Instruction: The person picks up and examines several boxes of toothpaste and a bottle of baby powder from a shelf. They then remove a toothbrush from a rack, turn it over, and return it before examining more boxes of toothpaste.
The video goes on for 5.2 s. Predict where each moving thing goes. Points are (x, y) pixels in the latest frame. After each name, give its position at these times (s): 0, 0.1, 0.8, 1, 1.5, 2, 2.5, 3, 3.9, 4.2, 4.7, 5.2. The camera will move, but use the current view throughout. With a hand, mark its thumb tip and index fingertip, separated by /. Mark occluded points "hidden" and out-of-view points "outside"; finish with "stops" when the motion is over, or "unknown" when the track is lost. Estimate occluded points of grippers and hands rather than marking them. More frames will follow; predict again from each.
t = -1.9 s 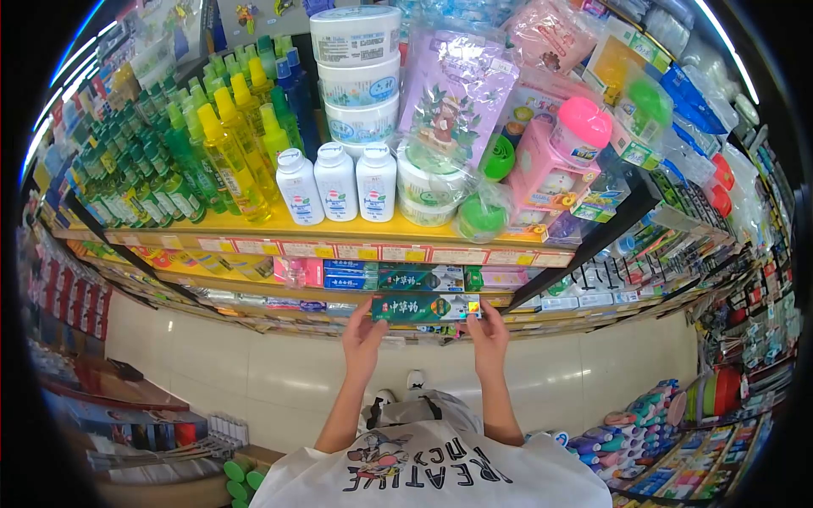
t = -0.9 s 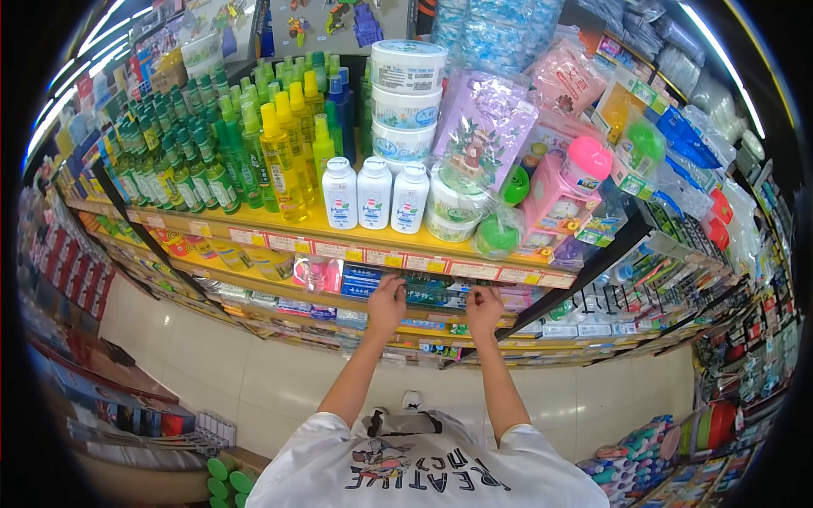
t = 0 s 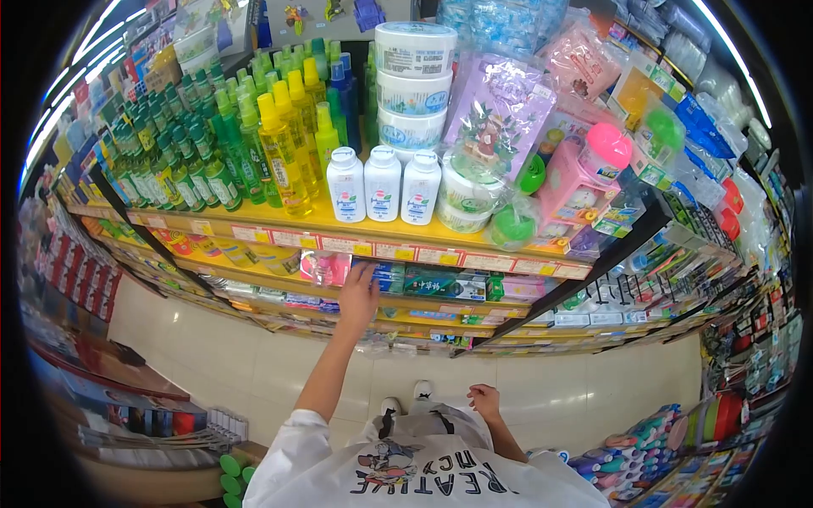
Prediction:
blue toothpaste box: (382, 271) (383, 272) (388, 285) (388, 321) (398, 326) (389, 269) (385, 265) stops
left hand: (372, 279)/(371, 265) (376, 281)/(375, 264) (374, 296)/(374, 279) (375, 332)/(376, 314) (384, 333)/(367, 307) (365, 270)/(362, 253) (360, 255)/(361, 242) (371, 270)/(370, 267) (396, 437)/(393, 435) (394, 386)/(395, 382) (358, 214)/(321, 188) (342, 218)/(316, 199)
right hand: (473, 389)/(469, 388) (474, 387)/(469, 386) (403, 299)/(403, 279) (405, 318)/(406, 304) (426, 338)/(428, 313) (409, 280)/(413, 262) (399, 249)/(403, 236) (400, 260)/(404, 249) (440, 426)/(437, 428) (428, 404)/(424, 403) (371, 332)/(364, 329) (362, 297)/(363, 282)

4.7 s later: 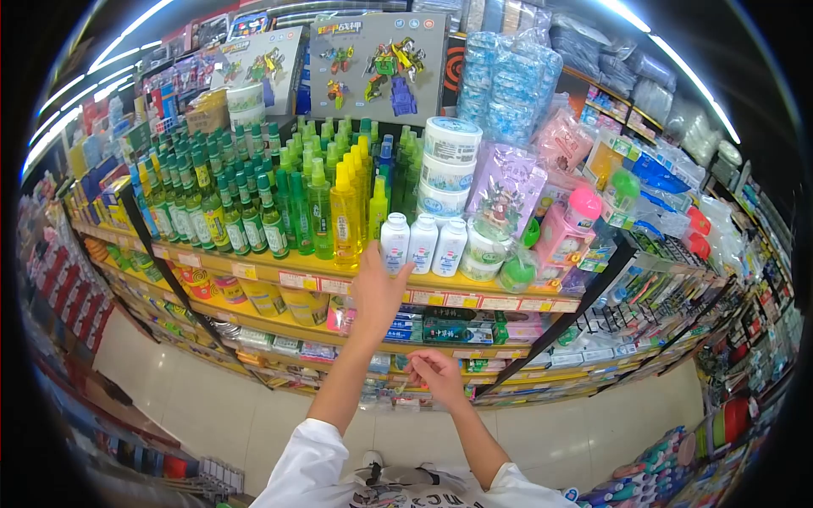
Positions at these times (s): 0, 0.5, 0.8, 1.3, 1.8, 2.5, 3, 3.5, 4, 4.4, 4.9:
white baby powder bottle: (395, 243) (386, 248) (395, 318) (395, 312) (395, 246) stops
left hand: (408, 264)/(378, 243) (397, 266)/(376, 251) (406, 344)/(389, 318) (396, 334)/(379, 307) (396, 267)/(379, 249) (408, 260)/(387, 248) (404, 260)/(382, 245) (401, 317)/(399, 309) (428, 344)/(426, 337) (440, 320)/(431, 309) (436, 317)/(429, 318)
right hand: (416, 359)/(409, 358) (412, 328)/(412, 317) (411, 333)/(418, 310) (403, 324)/(408, 306) (404, 265)/(408, 261) (416, 270)/(416, 260) (415, 280)/(414, 271) (434, 386)/(430, 382) (466, 407)/(462, 403) (506, 340)/(509, 332) (491, 332)/(496, 320)

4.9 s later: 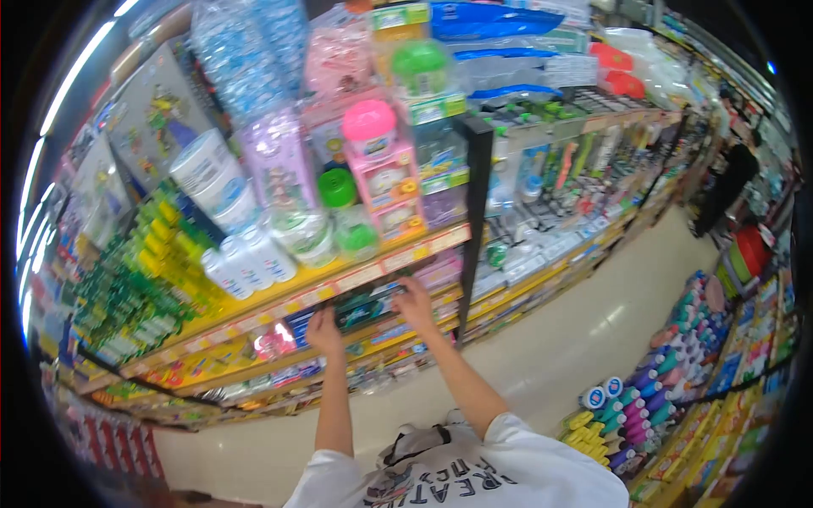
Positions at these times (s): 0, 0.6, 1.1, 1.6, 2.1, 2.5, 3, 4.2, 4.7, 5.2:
green toothpaste box: (366, 300) (381, 332) (374, 332) (361, 322) (372, 339) (360, 298) (360, 298) (361, 296) hidden hidden
green toothpaste box: (364, 310) (364, 310) (364, 310) (364, 310) (364, 310) (364, 310) (364, 310) (367, 313) (364, 328) (357, 333)
left hand: (330, 308)/(328, 311) (338, 354)/(338, 355) (335, 351)/(333, 347) (322, 348)/(317, 342) (341, 362)/(338, 357) (329, 314)/(321, 310) (333, 309)/(325, 307) (340, 332)/(334, 326) (330, 355)/(325, 348) (320, 359)/(314, 352)
right hand: (394, 296)/(396, 279) (416, 328)/(423, 312) (411, 328)/(415, 317) (400, 317)/(409, 302) (407, 328)/(415, 315) (389, 288)/(398, 277) (389, 288)/(396, 275) (402, 314)/(410, 300) (406, 329)/(415, 312) (399, 333)/(411, 308)

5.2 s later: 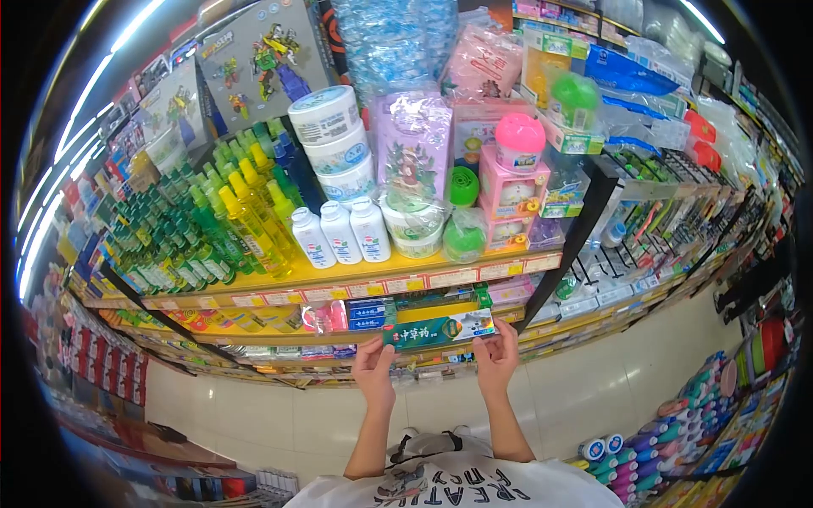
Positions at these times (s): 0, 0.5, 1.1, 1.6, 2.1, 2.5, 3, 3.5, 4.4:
green toothpaste box: (438, 331) (440, 298) (437, 297) (435, 297) (434, 296) (436, 334) (436, 314) (434, 308) (431, 310)
left hand: (388, 348)/(383, 340) (403, 312)/(392, 303) (395, 280)/(395, 280) (387, 298)/(378, 293) (402, 307)/(392, 303) (388, 350)/(386, 343) (402, 330)/(397, 325) (403, 326)/(397, 315) (401, 287)/(394, 281)
right hand: (477, 341)/(495, 319) (471, 305)/(485, 290) (468, 268)/(472, 253) (479, 289)/(484, 282) (462, 301)/(469, 286) (471, 352)/(485, 329) (470, 323)/(480, 305) (466, 316)/(468, 305) (456, 290)/(458, 279)

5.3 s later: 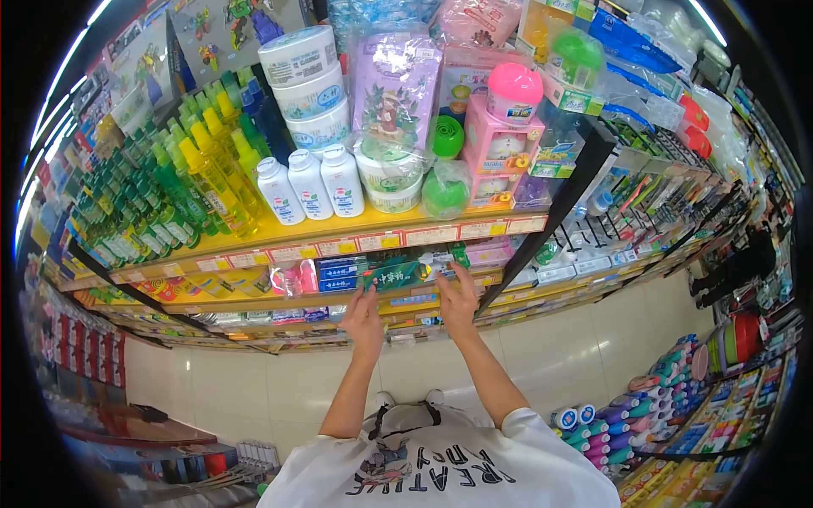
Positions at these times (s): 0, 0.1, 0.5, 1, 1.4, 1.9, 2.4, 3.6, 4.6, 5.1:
green toothpaste box: (406, 273) (408, 278) (412, 299) (409, 258) (407, 252) stops
blue toothpaste box: (338, 268) (338, 268) (338, 268) (338, 268) (338, 268) (338, 268) (338, 268) (350, 270) (337, 306) (330, 275)
left hand: (371, 297)/(370, 289) (372, 300)/(372, 291) (368, 324)/(363, 315) (374, 277)/(369, 266) (374, 271)/(367, 255) (371, 295)/(366, 279) (376, 295)/(372, 278) (346, 281)/(338, 267) (323, 317)/(317, 311) (314, 285)/(309, 280)
right hand: (444, 285)/(439, 274) (442, 289)/(439, 280) (452, 308)/(469, 294) (440, 263)/(450, 255) (443, 261)/(443, 251) (438, 298)/(445, 278) (436, 296)/(449, 268) (414, 318)/(414, 303) (366, 308)/(376, 290) (354, 282)/(364, 269)

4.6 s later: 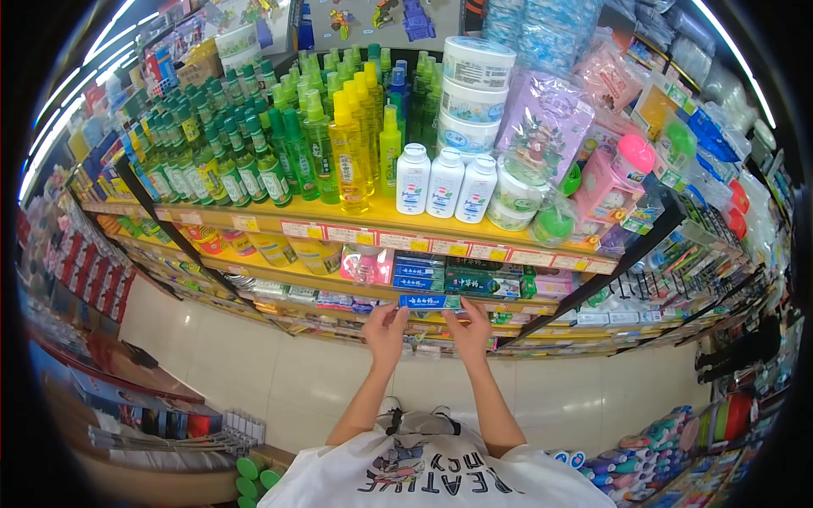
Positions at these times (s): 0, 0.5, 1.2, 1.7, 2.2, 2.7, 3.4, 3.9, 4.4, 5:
blue toothpaste box: (429, 302) (418, 273) (416, 267) (419, 267) (431, 269) (418, 263) stops
left hand: (404, 310)/(398, 304) (394, 278)/(389, 271) (399, 286)/(398, 270) (410, 289)/(411, 274) (428, 274)/(423, 251) (445, 300)/(441, 288) (415, 359)/(405, 343) (390, 347)/(398, 339) (420, 355)/(430, 351) (440, 278)/(439, 272)
right hand: (449, 311)/(462, 296) (432, 284)/(445, 274) (439, 278)/(441, 270) (434, 290)/(440, 272) (442, 303)/(447, 291) (467, 316)/(462, 312) (422, 354)/(407, 351) (400, 349)/(400, 338) (429, 349)/(427, 343) (526, 290)/(534, 277)

